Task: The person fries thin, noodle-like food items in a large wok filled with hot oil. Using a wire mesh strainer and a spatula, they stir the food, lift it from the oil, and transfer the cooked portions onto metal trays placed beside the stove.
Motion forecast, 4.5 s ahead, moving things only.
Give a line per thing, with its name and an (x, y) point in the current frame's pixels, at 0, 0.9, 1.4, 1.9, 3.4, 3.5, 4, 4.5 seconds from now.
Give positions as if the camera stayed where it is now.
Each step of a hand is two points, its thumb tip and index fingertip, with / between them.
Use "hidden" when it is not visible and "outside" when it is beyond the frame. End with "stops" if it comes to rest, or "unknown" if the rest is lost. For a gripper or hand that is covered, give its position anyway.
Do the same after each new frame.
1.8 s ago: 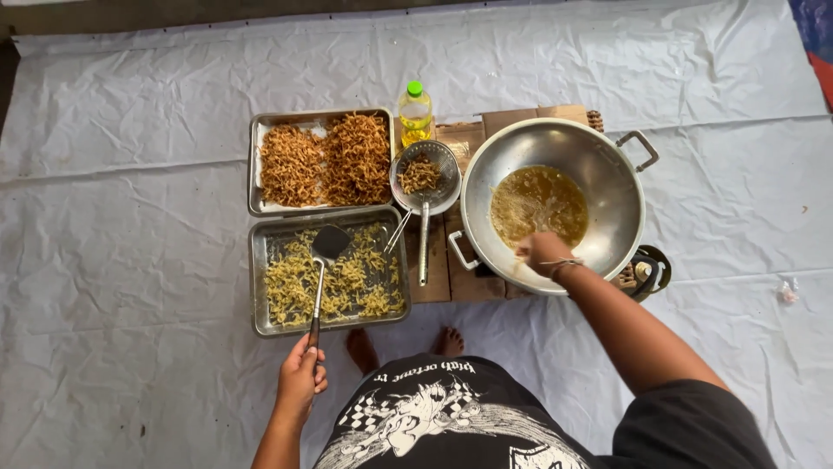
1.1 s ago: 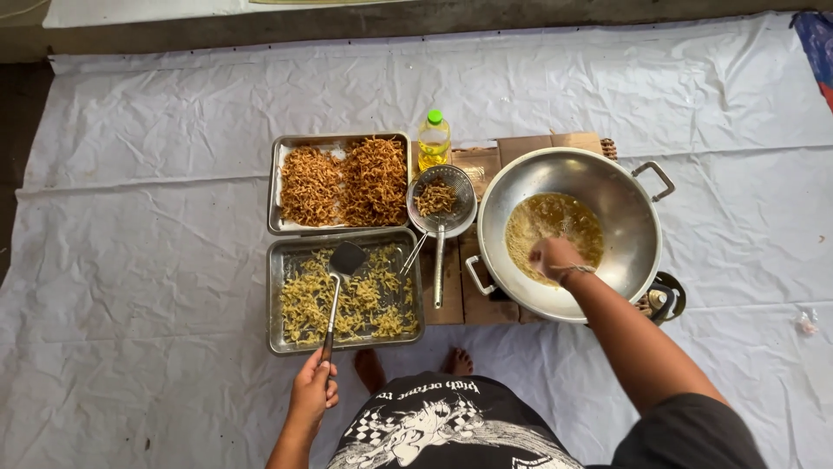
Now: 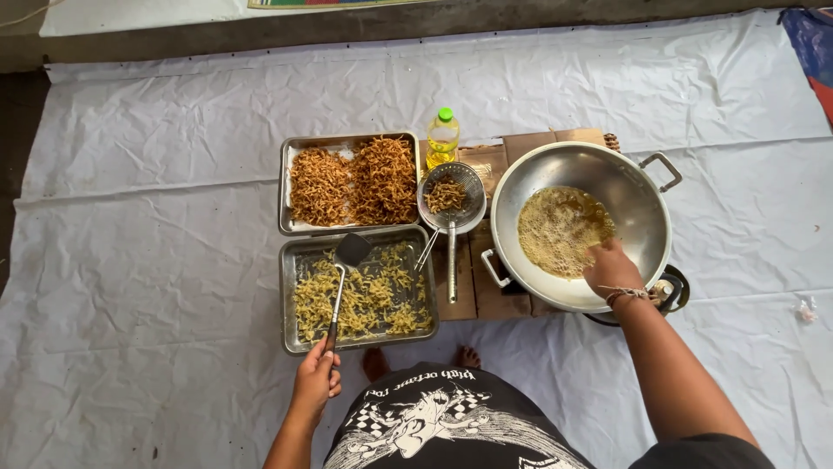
black spatula with metal shaft: (340, 288) (294, 307) (281, 303) (284, 295) (308, 284) (312, 284) (323, 286) (324, 299)
handful of pale raw noodles: hidden hidden (398, 317) (401, 305) (387, 295) (414, 281) (541, 261) (558, 206)
left hand: (331, 353)/(329, 334) (269, 372)/(278, 351) (246, 365)/(258, 346) (246, 356)/(259, 338) (273, 345)/(282, 326) (279, 347)/(289, 327) (298, 352)/(300, 332) (303, 367)/(304, 345)
right hand: (587, 268)/(586, 253) (405, 326)/(404, 313) (391, 320)/(394, 317) (394, 305)/(397, 291) (384, 292)/(379, 291) (410, 286)/(403, 282) (531, 268)/(538, 255) (560, 203)/(550, 196)

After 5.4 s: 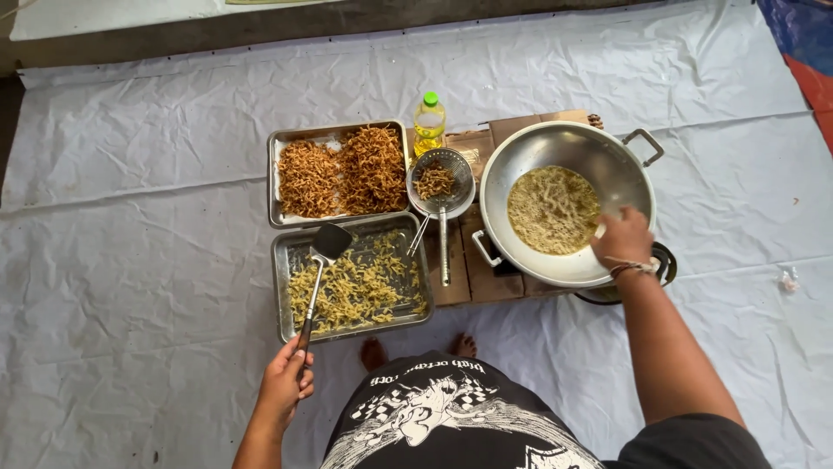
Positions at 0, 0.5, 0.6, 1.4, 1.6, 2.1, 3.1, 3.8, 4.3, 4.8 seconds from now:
black spatula with metal shaft: (318, 283) (421, 247) (465, 235) (611, 240) (607, 246) (610, 249) (605, 248) (614, 242) (631, 239) (597, 243)
wire mesh strainer: (437, 189) (437, 189) (437, 189) (437, 189) (437, 189) (437, 189) (436, 184) (431, 194) (404, 199) (367, 196)
small portion of golden fried noodles: (433, 181) (433, 181) (433, 181) (433, 181) (433, 181) (433, 181) (433, 181) (427, 190) (401, 195) (366, 194)
left hand: (303, 352)/(306, 333) (399, 320)/(406, 297) (435, 302)/(439, 284) (427, 268)/(423, 267) (416, 271)/(415, 275) (402, 236)/(397, 241) (415, 224)/(424, 235) (408, 240)/(410, 245) (383, 248)/(389, 253) (353, 247)/(359, 253)
right hand: (588, 236)/(597, 221) (468, 294)/(459, 288) (465, 293)/(450, 290) (597, 293)/(595, 288) (597, 301)/(594, 296) (597, 306)/(601, 298) (588, 309)/(597, 304) (596, 303)/(608, 295) (611, 289)/(626, 284) (583, 290)/(596, 286)

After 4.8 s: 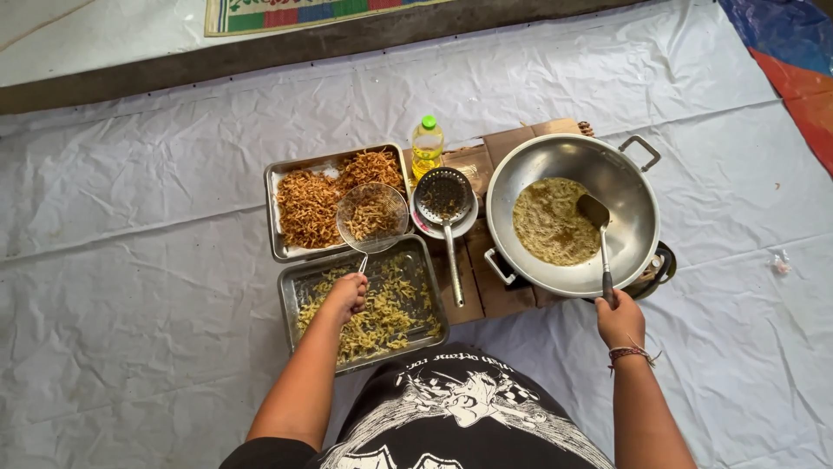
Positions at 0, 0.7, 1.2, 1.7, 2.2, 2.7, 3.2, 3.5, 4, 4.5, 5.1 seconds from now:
black spatula with metal shaft: (604, 249) (574, 265) (560, 273) (558, 283) (569, 280) stops
wire mesh strainer: (371, 221) (330, 223) (316, 223) (307, 220) (308, 218) (304, 218) (300, 218) (287, 217) (276, 221) (285, 215) (291, 192)
small portion of golden fried noodles: (370, 219) (328, 222) (314, 220) (305, 217) (307, 215) (302, 215) (297, 215) (283, 215) (282, 219) (300, 227) hidden
left hand: (361, 273)/(368, 279) (323, 275)/(330, 280) (308, 273)/(315, 279) (298, 275)/(304, 279) (300, 272)/(306, 274) (294, 273)/(303, 274) (288, 277)/(299, 276) (277, 272)/(286, 279) (261, 280)/(265, 278) (265, 265)/(266, 268) (276, 232)/(271, 238)
right hand: (596, 297)/(607, 291) (575, 320)/(587, 308) (567, 340)/(577, 321) (569, 353)/(577, 331) (577, 350)/(590, 327) stops

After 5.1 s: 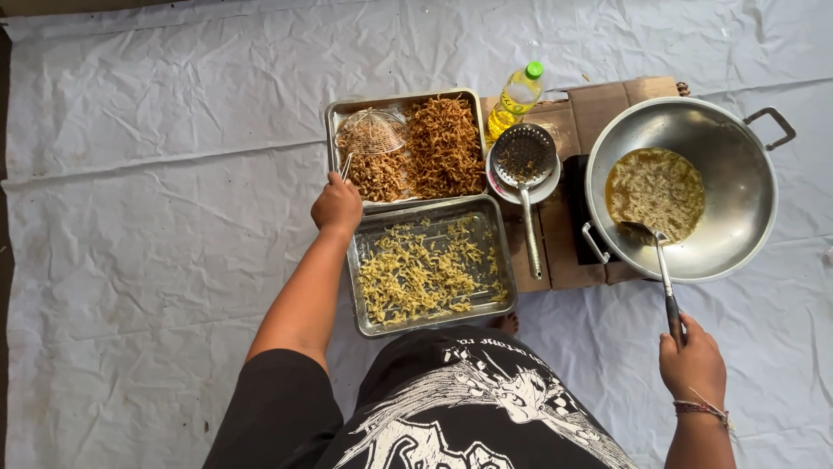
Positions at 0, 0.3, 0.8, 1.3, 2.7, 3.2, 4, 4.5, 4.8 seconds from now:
black spatula with metal shaft: (662, 262) (665, 261) (670, 252) (666, 243) (666, 251) (662, 252) (666, 254) (676, 249) (614, 200)
wire mesh strainer: (367, 138) (369, 137) (370, 140) (372, 132) (359, 140) (373, 151) (370, 157) (376, 149) (373, 156)
left hand: (346, 181)/(339, 187) (351, 182)/(346, 186) (352, 192)/(352, 201) (353, 194)/(354, 200) (353, 201)/(361, 211) (362, 211)/(368, 220) (358, 218)/(366, 229) (352, 207)/(353, 220) (357, 214)/(356, 221)
right hand: (669, 337)/(677, 318) (670, 336)/(679, 317) (669, 327)/(681, 306) (660, 320)/(672, 300) (655, 327)/(671, 306) (651, 330)/(667, 308) (649, 331)/(667, 310) (650, 315)/(650, 307) (601, 285)/(610, 260)

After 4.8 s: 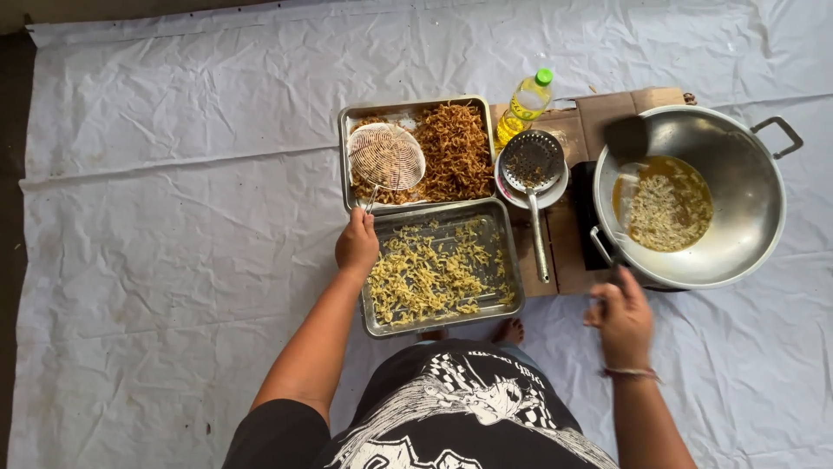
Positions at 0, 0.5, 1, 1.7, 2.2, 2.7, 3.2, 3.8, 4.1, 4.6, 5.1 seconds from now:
black spatula with metal shaft: (623, 205) (457, 151) (441, 169) (444, 164) (447, 161) (438, 181) (455, 213) (630, 203) (751, 245) (741, 251) (699, 265)
wire mesh strainer: (385, 159) (387, 167) (382, 166) (383, 167) (384, 170) (381, 171) (378, 168) (379, 168) (416, 184) (449, 197) (459, 202)
left hand: (369, 216)/(368, 223) (372, 221)/(372, 227) (371, 222)/(372, 227) (372, 223)/(372, 227) (374, 223)/(375, 228) (370, 223)/(371, 228) (370, 223)/(365, 229) (378, 230)/(385, 241) (409, 244)/(414, 257) (448, 256)/(457, 264) (458, 261)/(467, 269)
right hand: (610, 288)/(619, 264) (477, 216)/(478, 191) (463, 226)/(462, 204) (459, 221)/(460, 199) (462, 226)/(464, 203) (458, 238)/(458, 216) (472, 259)/(472, 241) (613, 275)/(629, 251) (718, 302)/(739, 282) (729, 304)/(739, 288) (706, 313)/(705, 301)

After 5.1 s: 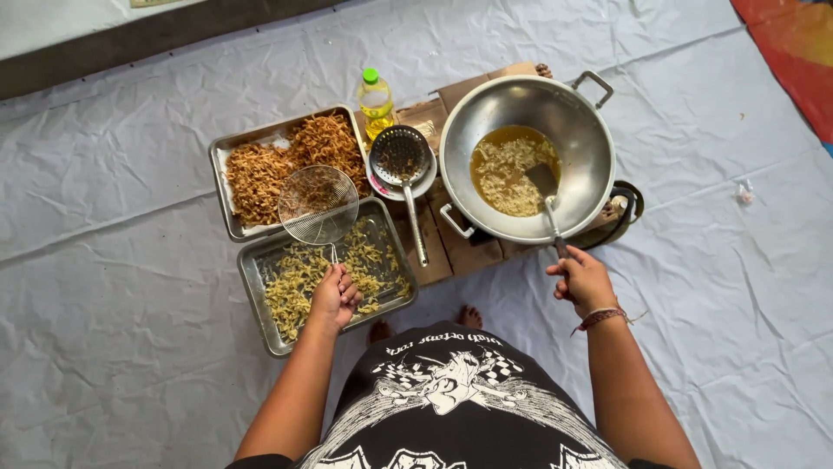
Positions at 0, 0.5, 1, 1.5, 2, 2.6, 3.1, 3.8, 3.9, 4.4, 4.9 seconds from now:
black spatula with metal shaft: (552, 219) (523, 222) (529, 212) (528, 222) (529, 206) (560, 193) (582, 170) (593, 159) (584, 166) (561, 192) (538, 201)
wire mesh strainer: (320, 207) (308, 210) (307, 210) (316, 207) (327, 207) (372, 204) (381, 176) (401, 164) (399, 164) (390, 179) (376, 205)
left hand: (334, 264)/(341, 269) (325, 265)/(333, 271) (323, 265)/(331, 271) (331, 262)/(339, 268) (346, 259)/(353, 265) (386, 257)/(395, 254) (385, 225)/(394, 220) (401, 214)/(410, 215) (399, 215)/(407, 216) (395, 233)/(402, 235) (390, 262)/(398, 265)
right hand: (563, 261)/(568, 251) (548, 256)/(543, 248) (545, 262)/(549, 246) (551, 275)/(553, 253) (555, 256)/(555, 238) (588, 247)/(586, 221) (614, 230)/(611, 202) (605, 216)/(610, 193) (600, 221)/(604, 199) (585, 247)/(584, 227) (577, 241)/(568, 229)

